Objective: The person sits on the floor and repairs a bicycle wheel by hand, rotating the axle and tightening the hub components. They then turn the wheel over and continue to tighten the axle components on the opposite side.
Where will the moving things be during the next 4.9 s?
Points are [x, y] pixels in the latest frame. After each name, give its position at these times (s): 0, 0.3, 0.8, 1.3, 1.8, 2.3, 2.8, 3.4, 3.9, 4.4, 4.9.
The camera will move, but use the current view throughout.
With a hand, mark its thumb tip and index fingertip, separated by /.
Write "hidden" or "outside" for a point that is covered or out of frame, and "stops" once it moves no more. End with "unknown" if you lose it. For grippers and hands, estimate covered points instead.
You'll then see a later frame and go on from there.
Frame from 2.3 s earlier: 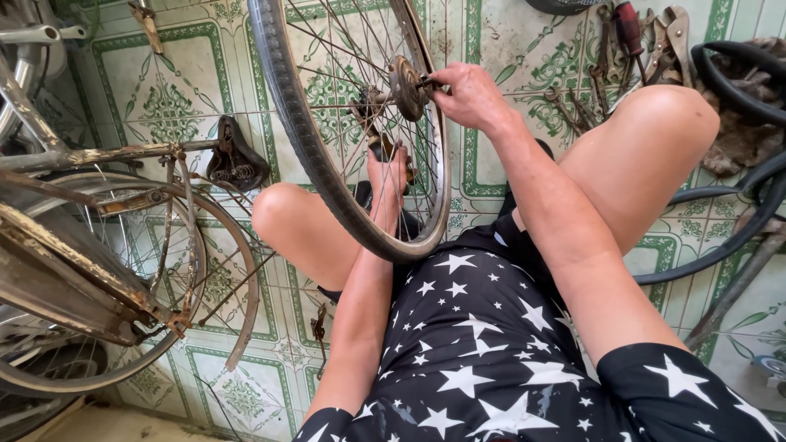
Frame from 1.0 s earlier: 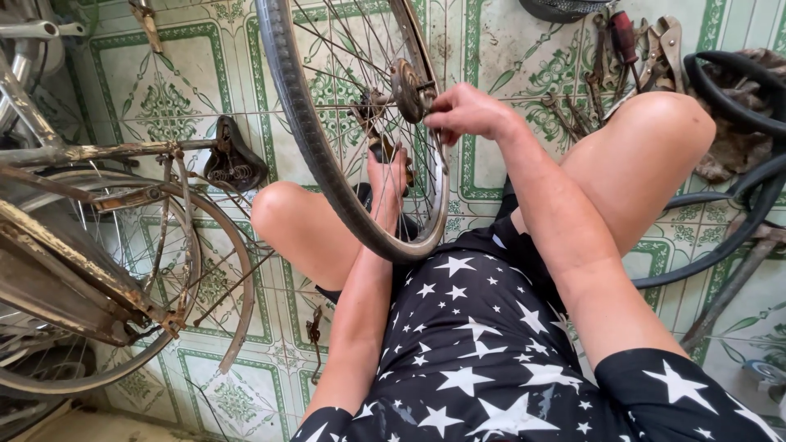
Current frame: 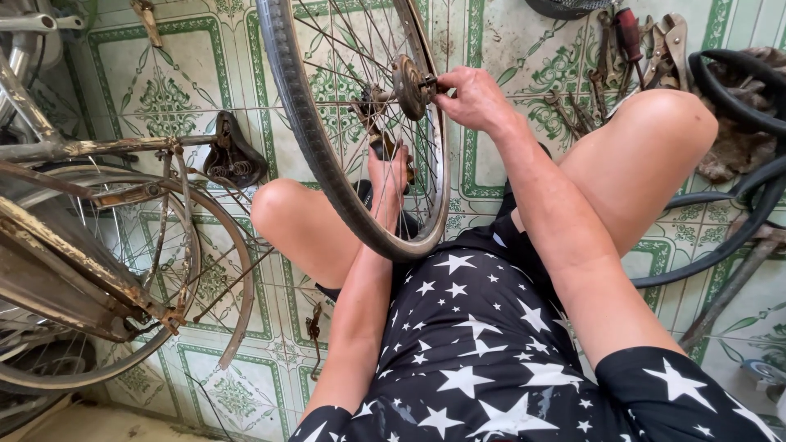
bicycle wheel with drum hub: [372, 97] [373, 99] [373, 99] [374, 98] [381, 91] [389, 90] [397, 85] [377, 90] stops
small open-end wrench: [447, 96] [444, 89] [443, 88] [442, 89] [436, 88] [432, 130] [450, 106] [452, 90] stops
left hand: [406, 147]/[396, 140] [405, 147]/[397, 140] [406, 148]/[396, 141] [405, 147]/[397, 138] [398, 149]/[395, 146] [364, 140]/[377, 139] [402, 138]/[397, 137] [409, 139]/[400, 132] stops
right hand: [436, 97]/[436, 87] [437, 92]/[432, 79] [437, 90]/[431, 79] [435, 92]/[431, 85] [430, 99]/[432, 89] [427, 111]/[430, 109] [444, 105]/[441, 104] [447, 93]/[442, 81] [443, 89]/[440, 78] [443, 87]/[436, 77] [440, 87]/[432, 79]

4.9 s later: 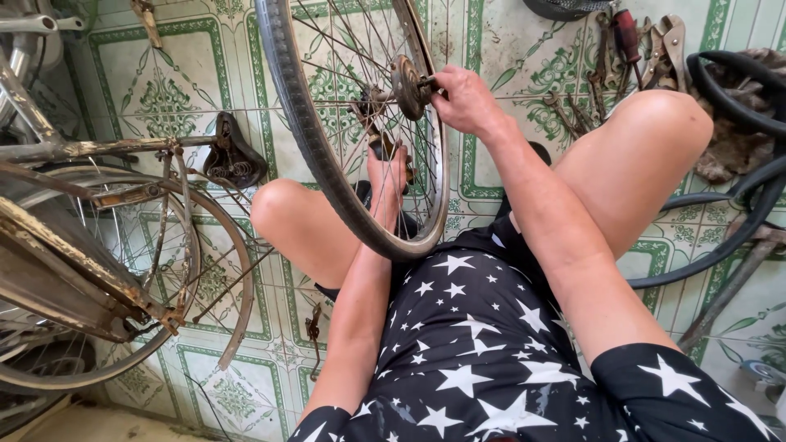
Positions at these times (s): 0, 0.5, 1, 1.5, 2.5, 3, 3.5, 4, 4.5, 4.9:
small open-end wrench: [440, 92] [446, 126] [443, 97] [441, 87] [439, 88] [439, 97] [438, 93] [446, 122] [444, 93] [443, 90]
right hand: [431, 92]/[423, 84] [435, 119]/[436, 110] [436, 100]/[433, 88] [436, 90]/[430, 80] [431, 89]/[425, 81] [433, 101]/[427, 93] [427, 95]/[426, 87] [441, 118]/[439, 113] [438, 97]/[433, 86] [437, 94]/[429, 81]

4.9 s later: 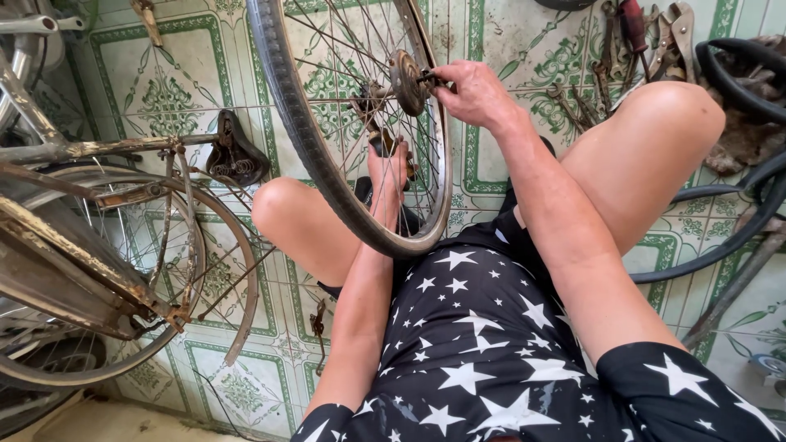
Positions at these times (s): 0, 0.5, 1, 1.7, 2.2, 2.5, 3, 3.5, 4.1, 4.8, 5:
small open-end wrench: [446, 85] [443, 85] [442, 87] [440, 91] [442, 105] [454, 122] [447, 93] stops
right hand: [440, 89]/[432, 75] [437, 88]/[428, 75] [436, 91]/[430, 80] [430, 95]/[425, 88] [437, 102]/[433, 98] [444, 115]/[441, 109] [440, 96]/[436, 87] [434, 99]/[432, 93] [436, 101]/[431, 93] [433, 101]/[428, 93] [432, 101]/[430, 102]

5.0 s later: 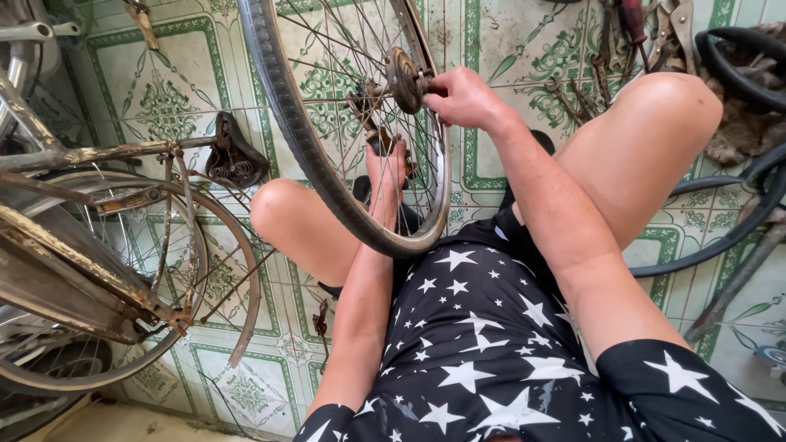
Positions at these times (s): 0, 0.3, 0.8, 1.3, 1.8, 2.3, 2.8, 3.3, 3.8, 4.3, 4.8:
bicycle wheel with drum hub: [365, 93] [365, 96] [376, 85] [365, 90] [366, 91] [375, 93] [382, 91] [380, 89] [364, 93] stops
small open-end wrench: [437, 91] [439, 92] [450, 79] [443, 73] [436, 73] [440, 112] [440, 91] [436, 106] [446, 86] [442, 85] [442, 82]
right hand: [428, 99]/[427, 101] [433, 98]/[434, 96] [442, 83]/[439, 71] [439, 78]/[432, 64] [436, 76]/[426, 62] [431, 98]/[426, 100] [436, 97]/[430, 94] [430, 101]/[425, 100] [443, 94]/[438, 83] [433, 93]/[427, 82] [433, 85]/[429, 75]

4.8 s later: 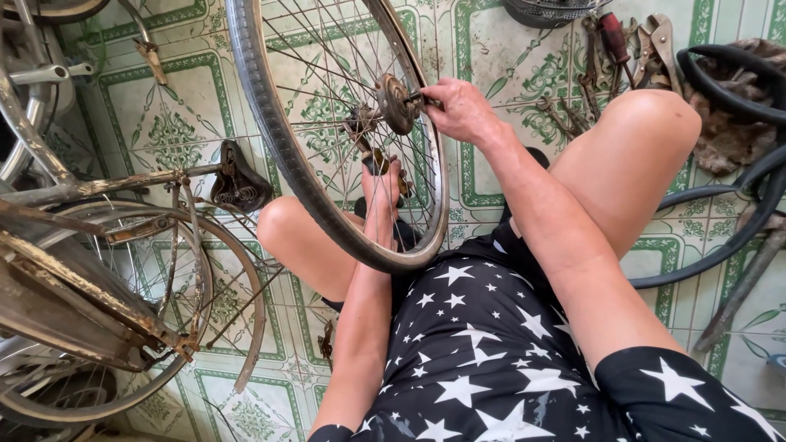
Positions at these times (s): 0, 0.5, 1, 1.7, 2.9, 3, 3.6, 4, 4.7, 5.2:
small open-end wrench: [432, 103] [427, 102] [427, 105] [429, 132] [431, 104] [430, 106] [430, 104] [428, 104] [431, 139] [425, 115]
right hand: [424, 107]/[420, 97] [420, 107]/[413, 96] [423, 113]/[418, 107] [413, 118]/[413, 122] [426, 108]/[421, 100] [426, 109]/[420, 100] [422, 106]/[414, 97] [423, 107]/[414, 97] [418, 124]/[421, 125] [419, 123]/[415, 114]

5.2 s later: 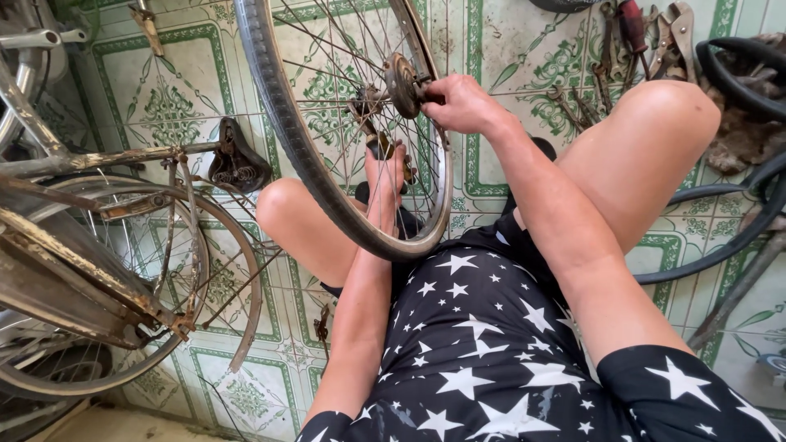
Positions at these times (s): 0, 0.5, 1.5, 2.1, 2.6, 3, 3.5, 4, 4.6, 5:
small open-end wrench: [434, 99] [445, 96] [440, 106] [439, 109] [437, 127] [448, 106] [440, 92] [441, 124] [447, 118] [446, 104]
right hand: [427, 108]/[423, 98] [440, 98]/[435, 89] [432, 104]/[426, 94] [429, 106]/[425, 100] [423, 112]/[420, 111] [442, 103]/[441, 95] [435, 97]/[431, 87] [430, 106]/[433, 107] [435, 112]/[432, 106] [438, 100]/[437, 94]

